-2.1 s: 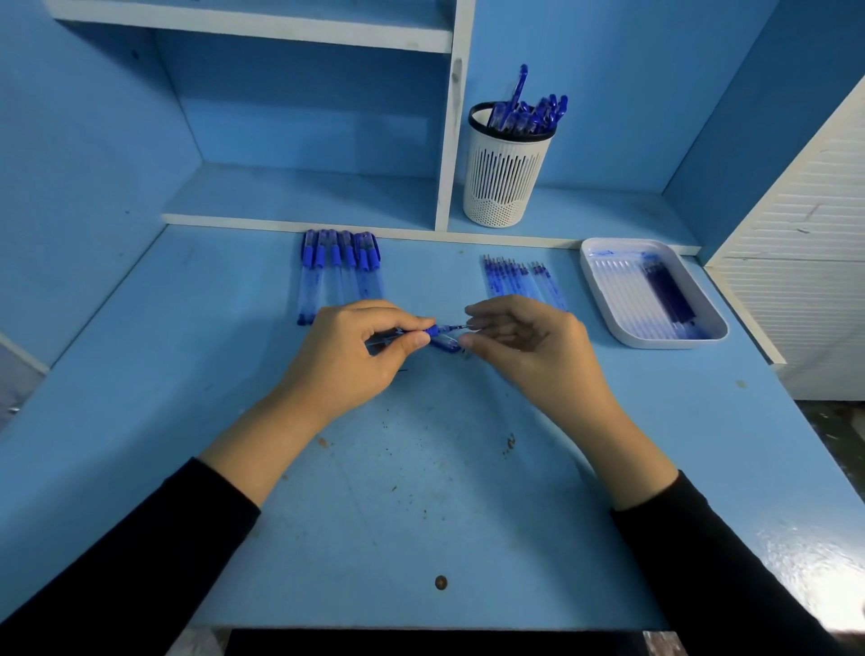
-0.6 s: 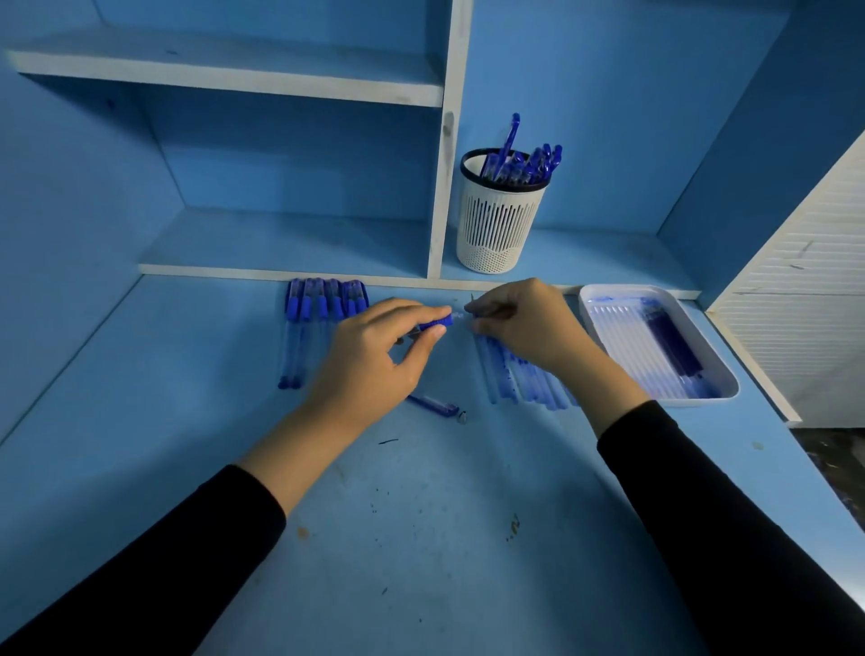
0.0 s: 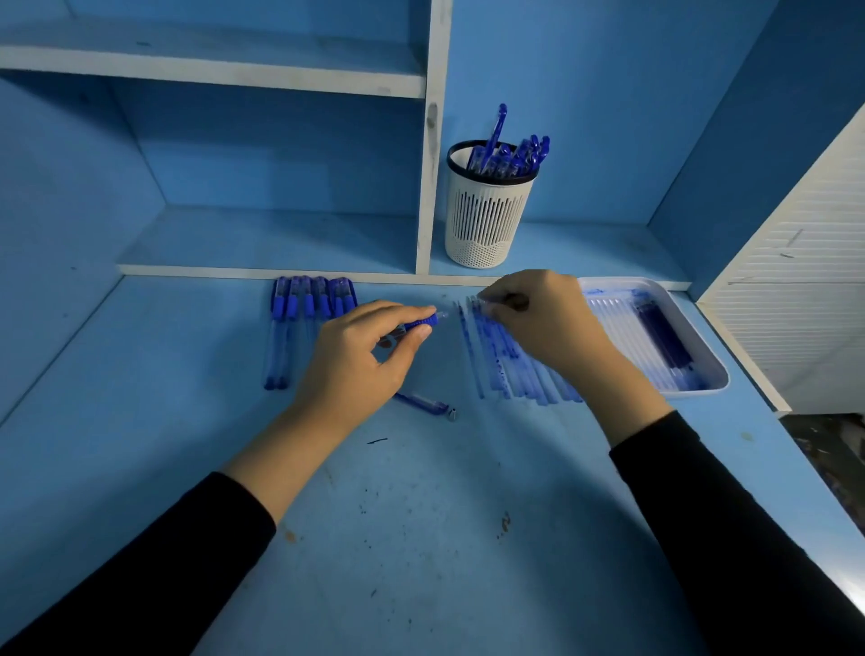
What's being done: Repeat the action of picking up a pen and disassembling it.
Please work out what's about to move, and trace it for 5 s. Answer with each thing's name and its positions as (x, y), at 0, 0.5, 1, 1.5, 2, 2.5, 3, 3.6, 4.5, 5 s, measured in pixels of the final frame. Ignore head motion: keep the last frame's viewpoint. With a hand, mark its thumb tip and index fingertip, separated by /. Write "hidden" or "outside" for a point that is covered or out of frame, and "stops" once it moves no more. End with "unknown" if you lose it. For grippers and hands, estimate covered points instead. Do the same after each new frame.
clear pen barrel with blue grip: (399, 333) (447, 347) (457, 364) (463, 367) (460, 364) (458, 365) (460, 359) (452, 357) (404, 366) (381, 383)
full blue pen refill: hidden (602, 340) (610, 332) (605, 338) (617, 333) (626, 326) (571, 306) (566, 307) (472, 344) (443, 370)
left hand: (422, 324)/(426, 306) (472, 339)/(478, 320) (484, 361)/(490, 339) (487, 365)/(494, 343) (484, 363)/(491, 340) (483, 363)/(490, 339) (479, 354)/(483, 332) (475, 351)/(480, 328) (436, 361)/(439, 333) (417, 376)/(424, 355)
right hand: (492, 304)/(485, 296) (615, 342)/(604, 333) (619, 347)/(603, 339) (624, 349)/(609, 344) (633, 347)/(617, 342) (642, 336)/(615, 325) (566, 308)/(581, 303) (553, 312)/(570, 306) (515, 342)/(503, 329) (467, 376)/(469, 367)

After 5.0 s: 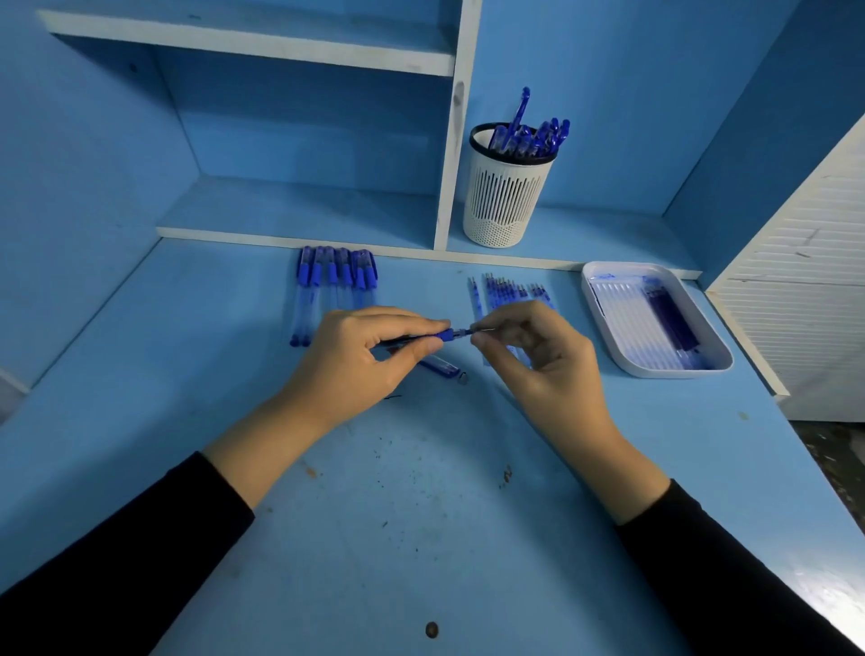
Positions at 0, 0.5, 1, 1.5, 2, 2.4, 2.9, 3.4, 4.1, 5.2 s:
clear pen barrel with blue grip: (399, 342) (376, 342) (379, 341) (387, 356) (387, 358) (386, 357) (387, 361) (387, 364) (357, 341) (378, 344)
blue pen cap: (441, 367) (441, 367) (441, 367) (441, 367) (441, 367) (441, 367) (441, 367) (441, 367) (438, 369) (459, 325)
small metal pen tip: (464, 376) (463, 375) (479, 324) (453, 348) (455, 351) (454, 351) (459, 357) (450, 359) (423, 332) (451, 329)
full blue pen refill: (457, 333) (438, 334) (442, 328) hidden hidden hidden hidden hidden hidden hidden
left hand: (432, 337)/(440, 319) (415, 340)/(419, 319) (417, 341)/(422, 313) (426, 352)/(432, 333) (428, 354)/(434, 336) (426, 354)/(431, 336) (429, 361)/(435, 340) (427, 363)/(432, 347) (394, 340)/(401, 323) (419, 342)/(413, 330)
right hand: (479, 340)/(482, 330) (470, 382)/(471, 365) (487, 335)/(486, 325) (460, 349)/(459, 353) (462, 355)/(461, 344) (459, 357)/(462, 353) (455, 362)/(456, 348) (453, 366)/(458, 359) (448, 372)/(439, 361) (471, 334)/(482, 326)

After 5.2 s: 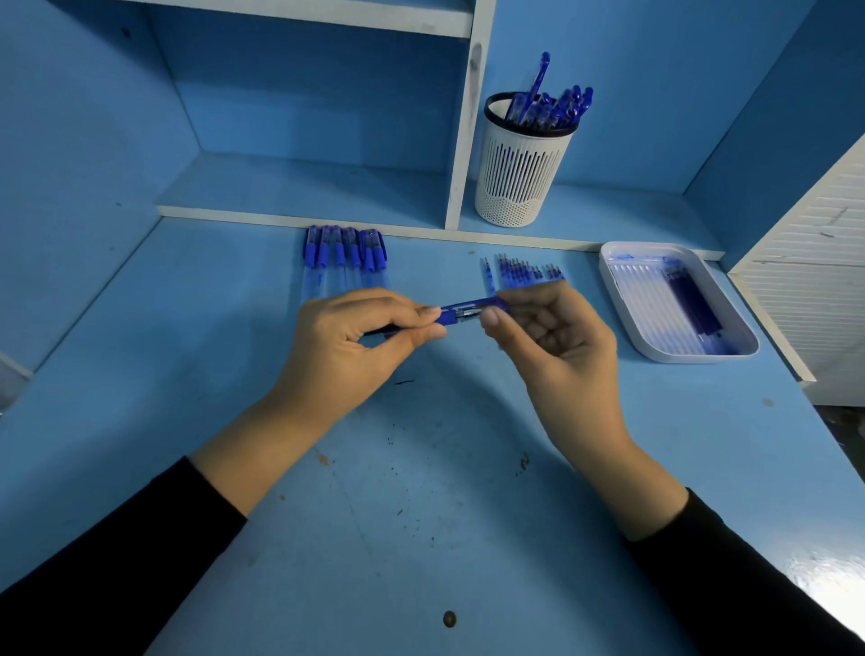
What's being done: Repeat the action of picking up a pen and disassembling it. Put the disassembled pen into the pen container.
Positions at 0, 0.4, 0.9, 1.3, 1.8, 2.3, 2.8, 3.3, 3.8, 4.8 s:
clear pen barrel with blue grip: (391, 327) (394, 320) (485, 264) (643, 66) (527, 114) hidden hidden hidden hidden hidden
blue pen cap: (476, 308) (481, 294) (562, 255) (746, 49) hidden hidden hidden hidden hidden hidden
clear pen barrel with blue grip: (384, 276) (384, 276) (384, 276) (384, 276) (384, 276) (384, 276) (382, 279) (411, 279) (402, 300) (425, 348)
blue pen cap: (378, 243) (378, 243) (378, 243) (378, 243) (378, 243) (378, 243) (376, 242) (396, 243) (398, 212) (478, 322)
left hand: (433, 326)/(427, 314) (442, 315)/(438, 305) (412, 270)/(414, 243) (397, 272)/(378, 243) (395, 268)/(378, 233) (387, 264)/(379, 231) (354, 289)/(350, 251) (355, 280)/(351, 244) (406, 267)/(392, 209) (455, 347)/(469, 308)
right hand: (488, 317)/(501, 309) (491, 307)/(508, 308) (576, 263)/(588, 260) (756, 70)/(773, 66) (548, 88)/(536, 97) (466, 203)/(463, 192) (392, 290)/(388, 269) (429, 287)/(417, 273) (422, 324)/(421, 298) (486, 324)/(496, 321)

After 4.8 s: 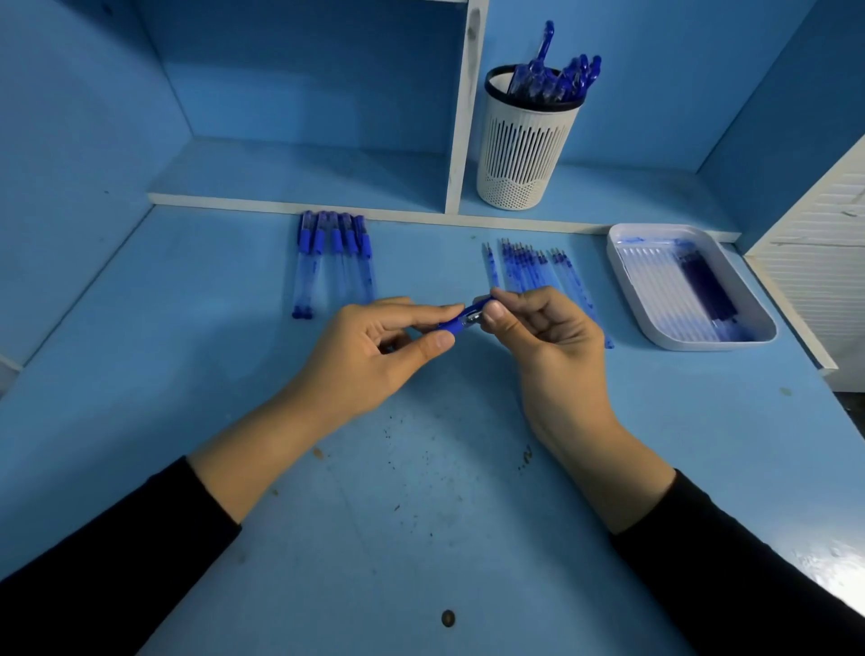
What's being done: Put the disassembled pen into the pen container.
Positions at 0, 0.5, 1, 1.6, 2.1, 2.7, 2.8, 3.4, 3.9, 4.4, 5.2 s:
clear pen barrel with blue grip: (416, 338) (425, 343) (391, 316) (379, 305) (398, 335) (398, 331) (397, 331) (396, 330) (382, 319) (388, 326) (405, 322)
blue pen cap: (478, 310) (487, 306) (498, 272) (443, 335) stops
small metal pen tip: (473, 318) (481, 315) (457, 283) (446, 281) (462, 326) (466, 320) (471, 320) (471, 320) (492, 315) (477, 345) (476, 348)
nearly empty pen refill: hidden hidden hidden hidden hidden hidden hidden hidden (448, 308) (455, 316) (520, 278)
left hand: (453, 336)/(468, 295) (444, 336)/(469, 293) (430, 313)/(437, 280) (411, 297)/(413, 266) (431, 330)/(442, 305) (431, 326)/(440, 300) (431, 328)/(440, 302) (430, 330)/(440, 303) (414, 315)/(423, 287) (420, 321)/(429, 295) (434, 315)/(439, 289)
right hand: (487, 312)/(497, 309) (497, 305)/(506, 302) (513, 286)/(522, 268) (455, 344)/(458, 326) (467, 323)/(462, 321) (472, 319)/(467, 329) (471, 329)/(468, 319) (464, 333)/(467, 316) (497, 319)/(498, 306) (479, 358)/(477, 341) (569, 265)/(584, 241)

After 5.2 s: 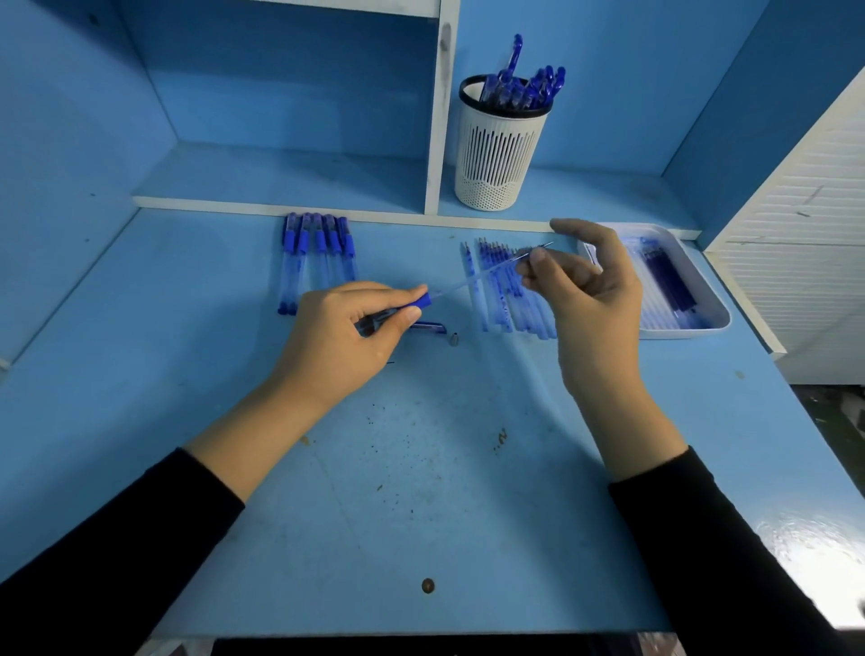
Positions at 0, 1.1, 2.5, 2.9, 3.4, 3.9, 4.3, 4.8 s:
clear pen barrel with blue grip: (387, 315) (411, 260) (446, 275) (446, 279) (444, 279) (443, 280) (441, 282) (431, 284)
full blue pen refill: hidden hidden (612, 276) (622, 272) (561, 239) (556, 239) (555, 231) (490, 261)
left hand: (414, 308)/(418, 283) (428, 251)/(433, 230) (464, 267)/(470, 241) (466, 273)/(472, 247) (464, 272)/(469, 248) (465, 272)/(471, 247) (463, 271)/(466, 247) (460, 276)/(461, 249)
right hand: (537, 258)/(550, 236) (481, 244)/(472, 233) (619, 287)/(603, 281) (633, 279)/(607, 270) (555, 241)/(567, 234) (549, 241)/(561, 234) (531, 253)/(537, 242) (534, 258)/(524, 235)

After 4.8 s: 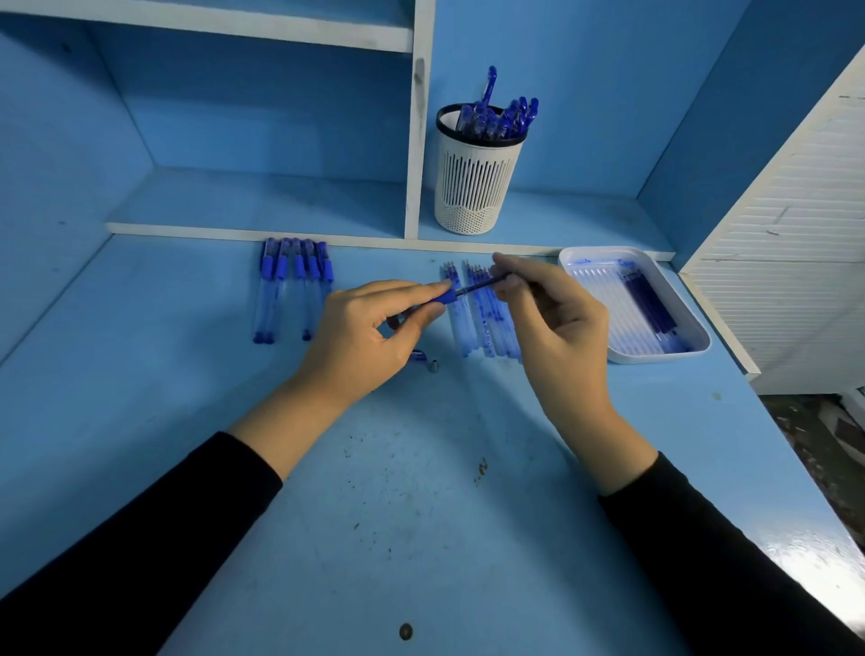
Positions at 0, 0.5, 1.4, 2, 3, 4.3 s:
clear pen barrel with blue grip: (409, 312) (392, 319) (359, 337) (370, 344) (366, 347) (336, 334)
blue pen cap: (418, 356) (418, 356) (418, 356) (418, 356) (418, 356) (446, 337)
small metal pen tip: (434, 365) (434, 365) (453, 316) (438, 335) (426, 341) (404, 326)
full blue pen refill: (468, 289) (447, 304) (420, 323) hidden hidden hidden
left hand: (438, 304)/(439, 277) (423, 312)/(428, 289) (388, 334)/(395, 309) (401, 342)/(408, 320) (395, 344)/(402, 324) (368, 335)/(377, 317)
right hand: (511, 286)/(500, 263) (467, 311)/(464, 293) (460, 322)/(462, 315) (433, 345)/(440, 330) (430, 349)/(434, 341) (453, 325)/(441, 326)

